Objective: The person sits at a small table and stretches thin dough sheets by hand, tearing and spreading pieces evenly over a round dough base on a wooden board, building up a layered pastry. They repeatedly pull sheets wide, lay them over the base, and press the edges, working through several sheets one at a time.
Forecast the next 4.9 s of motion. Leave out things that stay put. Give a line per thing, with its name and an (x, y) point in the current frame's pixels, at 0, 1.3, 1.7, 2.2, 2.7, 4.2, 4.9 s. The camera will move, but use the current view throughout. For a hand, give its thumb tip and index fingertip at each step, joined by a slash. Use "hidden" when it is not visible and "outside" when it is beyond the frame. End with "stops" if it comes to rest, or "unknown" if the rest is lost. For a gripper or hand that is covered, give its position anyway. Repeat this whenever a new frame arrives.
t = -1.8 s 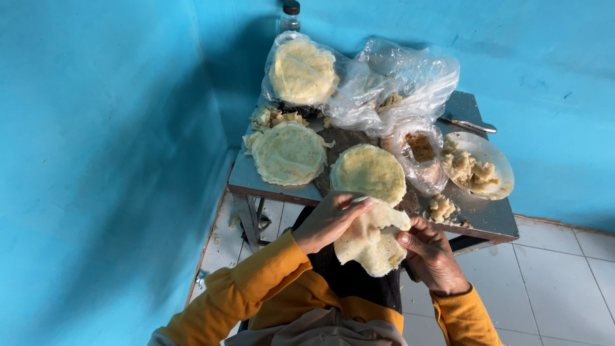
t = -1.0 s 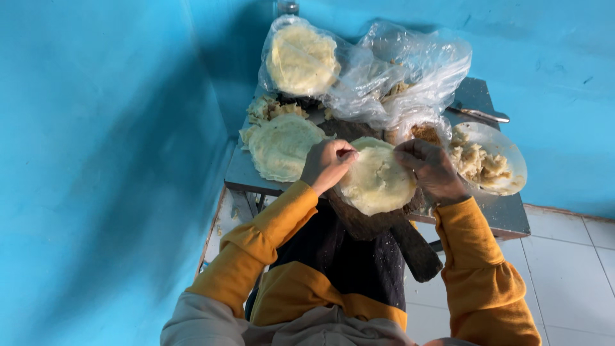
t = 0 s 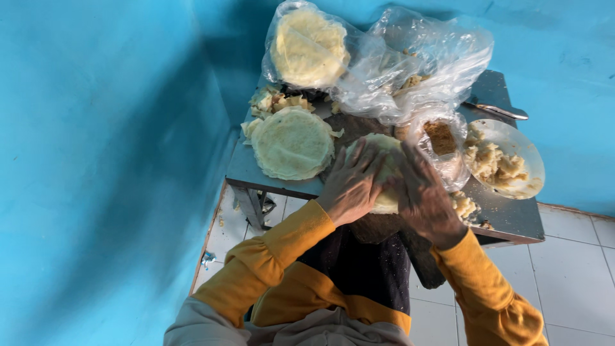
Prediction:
stack of thin round dough sheets: (292, 144) (317, 121) (383, 231) (365, 251) (363, 250) (361, 256) (341, 263)
left hand: (387, 177)/(381, 147) (305, 113)/(311, 108) (342, 233)/(324, 208) (352, 262)/(360, 275) (360, 272)/(369, 268) (364, 276)/(359, 272) (329, 283)/(339, 270)
right hand: (395, 175)/(395, 149) (422, 222)/(462, 176) (401, 244)/(407, 219) (367, 313)/(380, 269) (381, 282)/(385, 269) (389, 280)/(386, 275) (409, 275)/(399, 264)

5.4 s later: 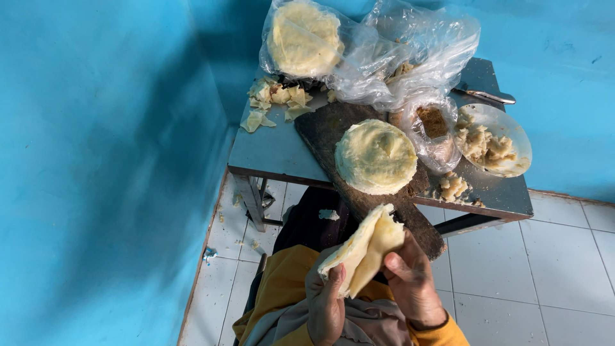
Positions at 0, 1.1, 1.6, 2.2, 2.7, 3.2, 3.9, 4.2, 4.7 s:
stack of thin round dough sheets: (350, 250) (313, 236) (323, 240) (336, 247) (362, 235) (367, 241) (355, 247) (354, 246) (332, 244)
thin round dough sheet: (380, 248) (377, 154) stops
thin round dough sheet: hidden hidden hidden hidden hidden hidden (373, 248) (380, 241) (428, 230)
left hand: (337, 265)/(347, 251) (282, 242)/(292, 231) (294, 242)/(303, 234) (306, 241)/(320, 233) (333, 249)/(361, 244) (348, 269)/(371, 256) (356, 263)/(361, 249) (352, 261)/(358, 246) (294, 249)/(308, 230)
right hand: (390, 254)/(388, 232) (394, 136)/(387, 126) (403, 143)/(400, 129) (392, 166)/(382, 138) (357, 282)/(369, 254) (378, 263)/(380, 259) (375, 260)/(372, 241) (387, 258)/(383, 251) (463, 211)/(451, 203)

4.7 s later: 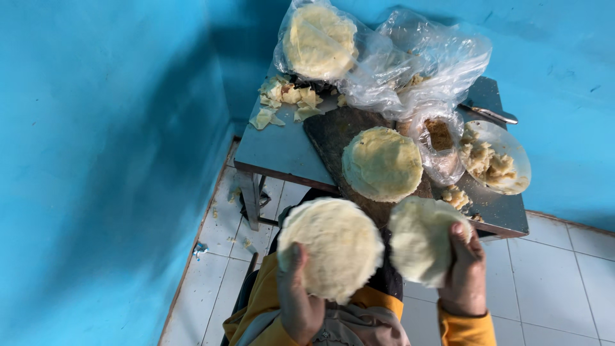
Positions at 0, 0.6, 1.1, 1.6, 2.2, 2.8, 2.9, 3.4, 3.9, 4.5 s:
stack of thin round dough sheets: (331, 247) (308, 246) (318, 247) (319, 249) (337, 253) (388, 257) (390, 260) (368, 240) (361, 241) (354, 259)
thin round dough sheet: (426, 240) (380, 162) stops
left hand: (293, 249)/(307, 231) (277, 246)/(287, 236) (289, 246)/(297, 241) (293, 247)/(297, 244) (309, 245)/(323, 235) (355, 261)/(370, 256) (364, 262)/(367, 277) (363, 266)/(372, 272) (359, 271)/(367, 266) (351, 268)/(351, 252)
right hand: (461, 225)/(449, 216) (404, 147)/(397, 141) (403, 153)/(400, 133) (405, 164)/(408, 137) (392, 179)/(394, 149) (416, 228)/(414, 214) (414, 229)/(413, 215) (371, 289)/(387, 270) (384, 272)/(384, 269) (385, 270)/(378, 252)

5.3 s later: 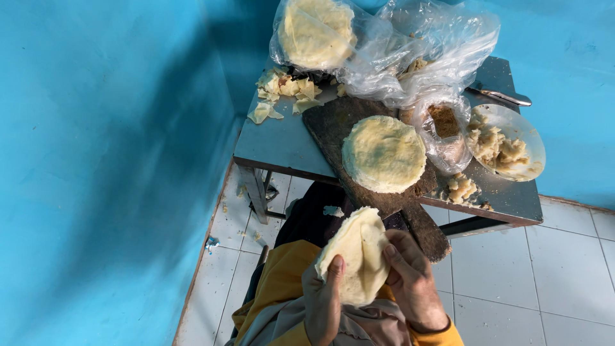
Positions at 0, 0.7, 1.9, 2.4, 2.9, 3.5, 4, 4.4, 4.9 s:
stack of thin round dough sheets: (346, 252) (343, 254) (314, 239) (322, 239) (327, 244) (330, 246) (344, 238) (366, 244) (368, 239)
thin round dough sheet: (372, 258) (400, 257) (384, 153) (386, 153) (383, 154) (382, 153) stops
left hand: (338, 258)/(350, 248) (318, 256)/(330, 244) (287, 241)/(292, 231) (294, 239)/(303, 230) (304, 241)/(312, 232) (306, 243)/(318, 234) (306, 240)/(334, 225) (342, 249)/(350, 242) (346, 266)/(351, 249)
right hand: (393, 248)/(385, 238) (408, 240)/(411, 236) (402, 136)/(401, 129) (420, 149)/(429, 130) (391, 126)/(391, 114) (395, 119)/(393, 112) (358, 249)/(352, 223) (377, 268)/(382, 250) (372, 276)/(377, 251)

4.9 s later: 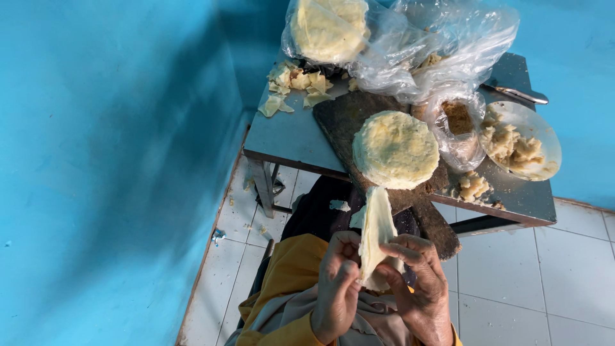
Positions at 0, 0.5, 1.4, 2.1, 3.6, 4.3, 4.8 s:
stack of thin round dough sheets: (376, 235) (360, 232) (352, 247) (319, 230) (334, 242) (402, 269) (368, 241)
thin round dough sheet: hidden hidden (386, 250) (443, 151) (397, 150) stops
left hand: (353, 261)/(359, 245) (372, 262)/(374, 257) (343, 252)/(349, 240) (295, 234)/(298, 221) (314, 240)/(319, 228) (384, 271)/(382, 263) (373, 268)/(376, 260)
right hand: (378, 272)/(384, 248) (384, 268)/(391, 257) (382, 251)/(380, 245) (472, 134)/(459, 130) (423, 150)/(435, 136) (418, 253)/(408, 231) (379, 281)/(389, 257)

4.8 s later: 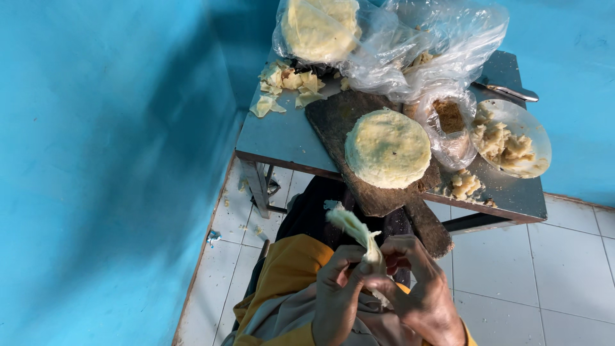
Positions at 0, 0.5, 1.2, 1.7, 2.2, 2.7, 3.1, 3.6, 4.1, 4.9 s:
stack of thin round dough sheets: (362, 240) (356, 247) (359, 266) (348, 259) (288, 237) (302, 236) (307, 238) (315, 241) (318, 243) (325, 248)
thin round dough sheet: hidden hidden (386, 276) (393, 264) (446, 206) (395, 144) (396, 146) (391, 145) stops
left hand: (367, 267)/(370, 259) (354, 256)/(349, 236) (349, 254)/(356, 252) (329, 253)/(341, 242) (262, 234)/(269, 218) (276, 230)/(282, 214) (284, 231)/(291, 218) (291, 234)/(298, 222) (294, 235)/(303, 227) (305, 239)/(314, 227)
right hand: (373, 280)/(383, 255) (377, 259)/(373, 250) (381, 245)/(382, 238) (396, 236)/(394, 232) (449, 166)/(438, 159) (422, 131)/(419, 125) (426, 143)/(441, 126) (387, 164)/(390, 164) (412, 130)/(406, 127) (430, 171)/(429, 162)

